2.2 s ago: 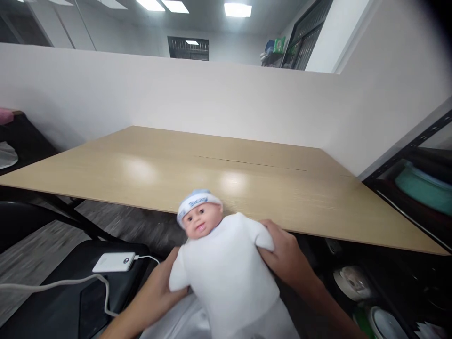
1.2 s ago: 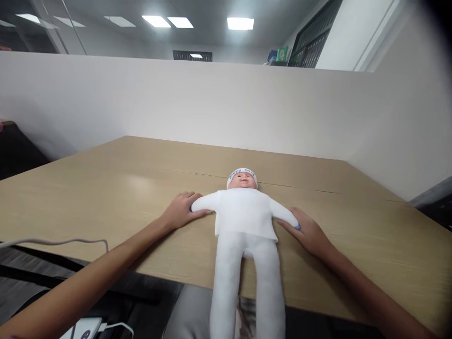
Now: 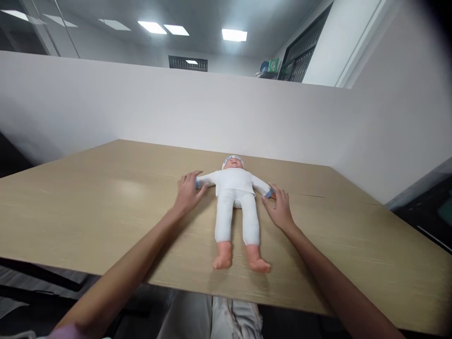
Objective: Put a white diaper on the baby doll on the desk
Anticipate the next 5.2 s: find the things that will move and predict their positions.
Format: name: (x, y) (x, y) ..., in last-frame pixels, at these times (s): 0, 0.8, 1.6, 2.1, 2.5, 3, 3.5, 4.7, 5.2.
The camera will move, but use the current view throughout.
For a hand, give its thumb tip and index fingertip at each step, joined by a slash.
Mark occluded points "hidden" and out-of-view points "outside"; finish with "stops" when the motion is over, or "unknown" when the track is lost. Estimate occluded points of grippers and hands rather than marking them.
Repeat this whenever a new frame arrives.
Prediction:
white diaper: hidden outside outside outside outside outside (232, 314) hidden (234, 221)
left hand: (208, 183)/(202, 172) outside unknown
right hand: (264, 195)/(268, 183) outside/(254, 336) outside outside (236, 338)/(235, 293) (227, 319)/(224, 280) (227, 318)/(223, 278) unknown

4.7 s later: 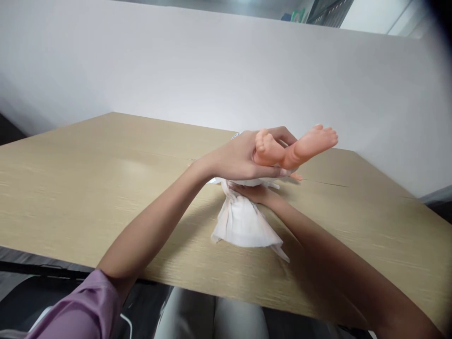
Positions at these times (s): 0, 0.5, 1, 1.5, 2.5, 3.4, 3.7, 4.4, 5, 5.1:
baby doll in white clothes: (258, 169) (249, 171) (248, 173) (246, 172) (246, 175) stops
white diaper: hidden (245, 213) (247, 217) (247, 217) (250, 184) (244, 189) (248, 195) (248, 195) (248, 192) (246, 189)
left hand: (291, 176)/(299, 156) (283, 186)/(296, 166) (233, 224)/(248, 207) (211, 222)/(235, 219) (240, 160)/(236, 162) (232, 149)/(230, 153) (270, 177)/(266, 173) (270, 190)/(265, 171) (246, 175)/(250, 163) (229, 176)/(232, 166)

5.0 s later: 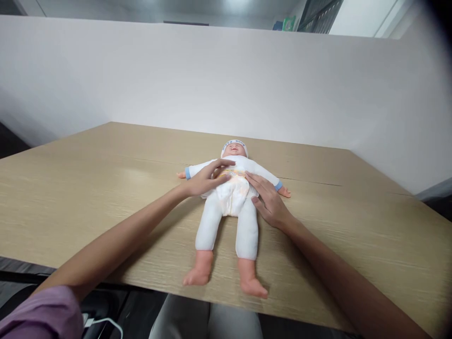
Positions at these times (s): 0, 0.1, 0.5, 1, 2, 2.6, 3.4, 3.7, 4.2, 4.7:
left hand: (230, 178)/(235, 166) (215, 179)/(219, 169) (199, 190)/(192, 188) (205, 166)/(190, 177) (215, 187)/(215, 186) (228, 215)/(213, 215) (224, 212)/(216, 212) (224, 211)/(216, 203) (223, 210)/(213, 196) (223, 206)/(219, 206)
right hand: (252, 197)/(245, 177) (252, 197)/(245, 177) (226, 177)/(229, 178) (211, 181)/(221, 180) (228, 182)/(233, 180) (236, 216)/(237, 217) (233, 224)/(234, 218) (232, 221)/(237, 214) (240, 214)/(251, 206) (236, 214)/(238, 212)

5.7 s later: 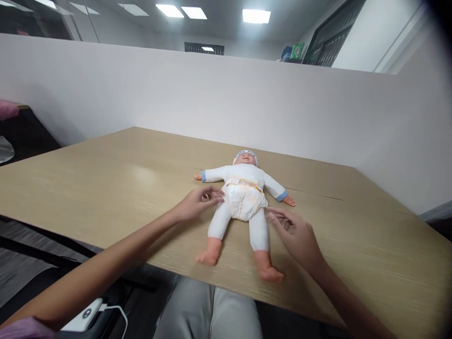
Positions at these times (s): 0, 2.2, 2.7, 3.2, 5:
baby doll in white clothes: (244, 184) hidden hidden outside outside
white diaper: (244, 201) hidden hidden outside hidden

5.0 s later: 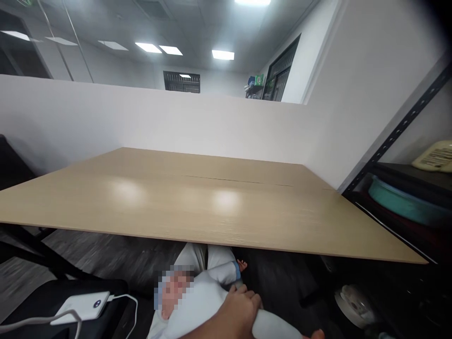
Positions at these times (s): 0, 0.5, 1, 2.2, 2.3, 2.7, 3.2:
baby doll in white clothes: (212, 311) (205, 316) (199, 321) (198, 276) (211, 268) (230, 249) (226, 211)

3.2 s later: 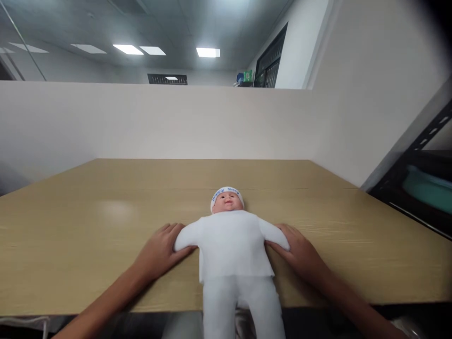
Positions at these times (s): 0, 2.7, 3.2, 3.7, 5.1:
baby doll in white clothes: (234, 262) (224, 195) stops

